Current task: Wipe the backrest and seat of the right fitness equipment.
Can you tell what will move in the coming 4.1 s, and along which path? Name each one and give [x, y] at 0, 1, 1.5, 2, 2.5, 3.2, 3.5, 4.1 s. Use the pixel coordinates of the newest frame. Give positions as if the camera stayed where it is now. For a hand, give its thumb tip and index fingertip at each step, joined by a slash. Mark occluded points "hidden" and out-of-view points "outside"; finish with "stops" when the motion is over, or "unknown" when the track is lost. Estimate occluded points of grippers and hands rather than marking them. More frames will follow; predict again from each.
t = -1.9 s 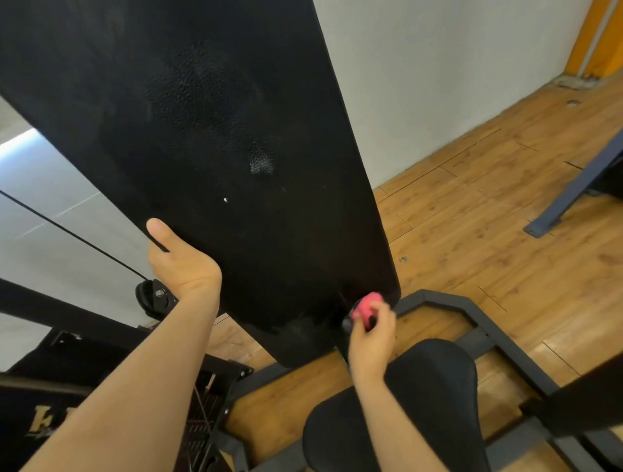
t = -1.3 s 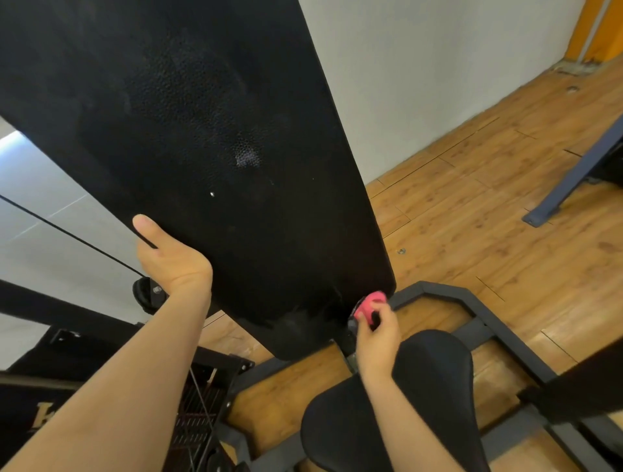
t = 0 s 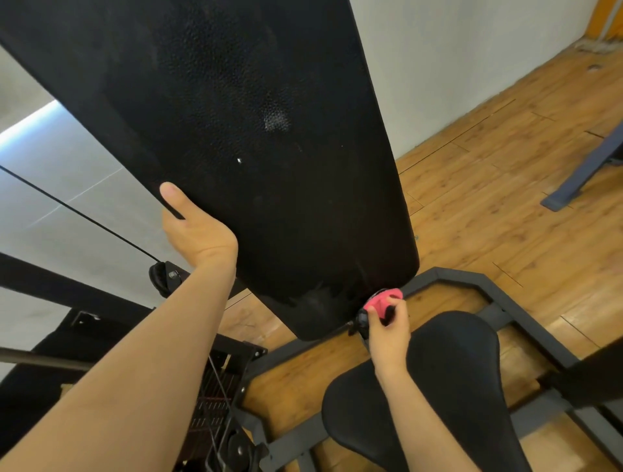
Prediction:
pink towel with black trim: [381, 305] [346, 321] [344, 314] [338, 261] [350, 264] [299, 295] [297, 302] [259, 293]
left hand: [160, 191]/[190, 193] [160, 189]/[187, 190] [162, 189]/[187, 187] [163, 189]/[184, 184] [170, 189]/[186, 184] [168, 191]/[178, 182] [167, 189]/[170, 183] [172, 193]/[170, 185]
right hand: [371, 307]/[377, 304] [340, 338]/[340, 322] [333, 328]/[336, 313] [328, 275]/[331, 263] [341, 277]/[345, 263] [291, 312]/[292, 295] [294, 322]/[293, 306] [254, 321]/[254, 289]

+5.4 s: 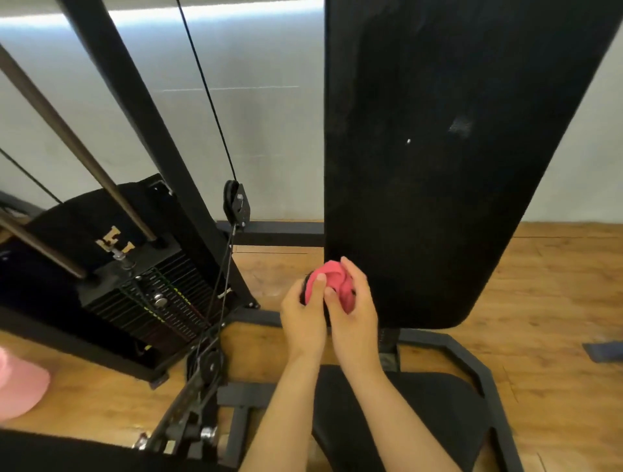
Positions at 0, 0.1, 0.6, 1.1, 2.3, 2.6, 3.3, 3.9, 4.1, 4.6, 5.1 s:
pink towel with black trim: [331, 282] [325, 267] [325, 262] [324, 317] [367, 310] [335, 320] [413, 293] [454, 152] [424, 108] [398, 203] [440, 184]
left hand: [319, 274]/[327, 273] [310, 256]/[313, 254] [313, 247]/[326, 249] [315, 305]/[322, 315] [359, 297]/[357, 301] [324, 310]/[324, 318] [398, 275]/[399, 283] [427, 137]/[432, 145] [397, 94]/[403, 104] [385, 205]/[393, 213] [438, 179]/[443, 187]
right hand: [326, 286]/[341, 256] [323, 270]/[332, 242] [323, 270]/[325, 250] [317, 326]/[319, 306] [374, 310]/[379, 300] [339, 319]/[341, 313] [425, 283]/[430, 278] [473, 130]/[487, 118] [436, 87]/[447, 69] [407, 205]/[403, 197] [458, 189]/[448, 179]

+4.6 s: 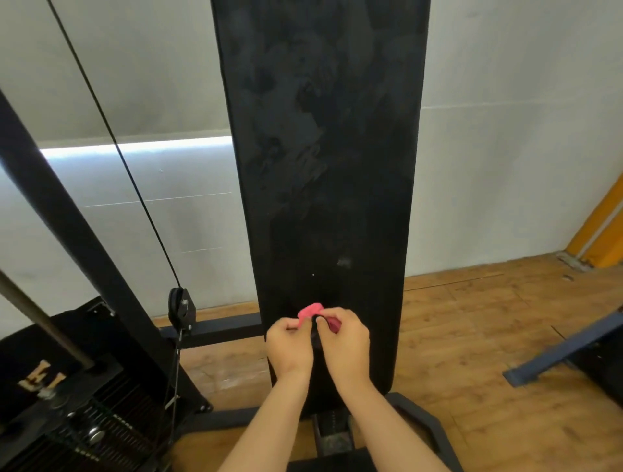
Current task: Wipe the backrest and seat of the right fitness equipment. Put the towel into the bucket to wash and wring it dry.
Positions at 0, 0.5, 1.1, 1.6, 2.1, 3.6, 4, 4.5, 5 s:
pink towel with black trim: [314, 315] [340, 298] [349, 297] [268, 358] [161, 464] hidden hidden hidden hidden
left hand: [307, 317]/[312, 323] [338, 295]/[342, 301] [340, 281]/[341, 285] [288, 333]/[258, 328] [202, 449]/[121, 377] unknown
right hand: [321, 317]/[317, 310] [351, 301]/[345, 292] [360, 302]/[357, 278] [317, 338]/[303, 348] [280, 433]/[282, 419] unknown

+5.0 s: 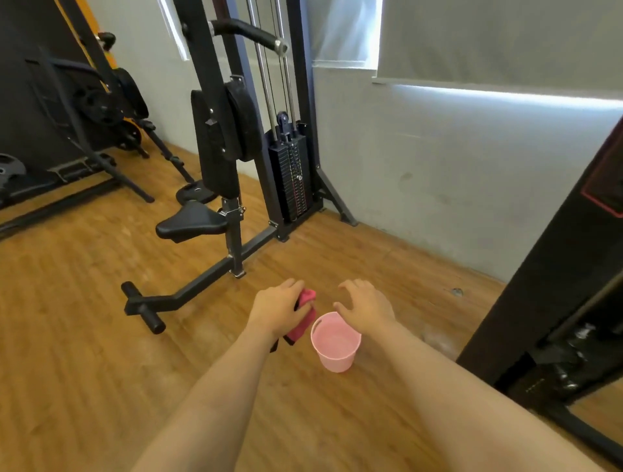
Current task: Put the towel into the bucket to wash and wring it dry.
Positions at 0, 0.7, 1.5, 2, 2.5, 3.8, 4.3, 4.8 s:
pink towel with black trim: [301, 316] [308, 257] [335, 327] [337, 335] [339, 341] [341, 340] [337, 343] [334, 342]
left hand: [314, 298]/[304, 293] [316, 248]/[313, 248] [339, 323]/[340, 322] [337, 327]/[337, 327] [337, 332]/[334, 332] [341, 332]/[338, 333] [330, 330]/[330, 331] [334, 328]/[338, 332]
right hand: [333, 300]/[338, 283] [325, 256]/[330, 251] [338, 327]/[343, 320] [340, 335]/[342, 337] [347, 340]/[348, 340] [350, 334]/[347, 336] [345, 343]/[342, 338] [336, 332]/[332, 333]

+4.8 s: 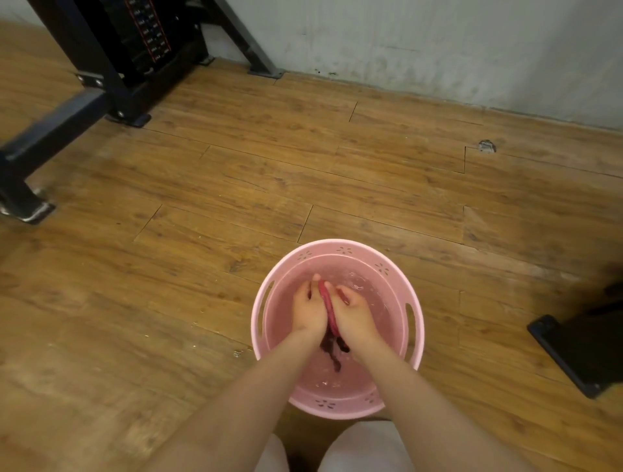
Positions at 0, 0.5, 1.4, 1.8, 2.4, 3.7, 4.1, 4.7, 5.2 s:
pink towel with black trim: [329, 311] [340, 320] [338, 327] [336, 304] [329, 307] [333, 321] [332, 306] [335, 325] [333, 301]
left hand: [317, 275]/[327, 279] [345, 301]/[333, 297] [326, 279]/[336, 290] [331, 276]/[327, 285] [309, 271]/[304, 274] [322, 266]/[330, 282] [328, 270]/[332, 285] [327, 270]/[318, 273] [324, 247]/[333, 268]
right hand: [327, 283]/[316, 291] [355, 305]/[348, 304] [333, 281]/[322, 290] [347, 279]/[339, 287] [326, 277]/[317, 285] [331, 269]/[316, 278] [336, 274]/[325, 285] [336, 268]/[340, 270] [339, 246]/[318, 263]

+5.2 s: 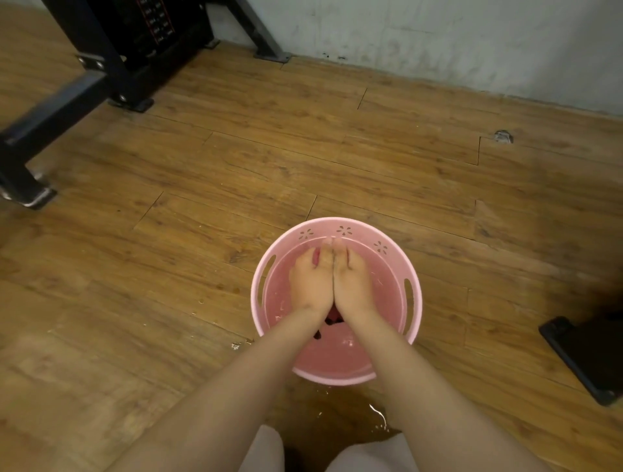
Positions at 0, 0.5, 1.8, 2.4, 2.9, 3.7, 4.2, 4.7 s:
pink towel with black trim: [333, 297] [335, 270] [333, 252] [328, 245] [332, 232] [364, 154] [407, 190] [381, 160]
left hand: [325, 240]/[334, 262] [324, 231]/[332, 240] [323, 226]/[340, 261] [304, 198]/[329, 216] [339, 231]/[333, 197] [335, 70]/[347, 75] [383, 92]/[397, 110] [376, 50]/[395, 70]
right hand: [340, 239]/[317, 257] [338, 228]/[332, 236] [342, 228]/[312, 253] [344, 212]/[332, 230] [346, 204]/[348, 213] [402, 125]/[417, 134] [414, 134]/[400, 146] [409, 162]/[408, 171]

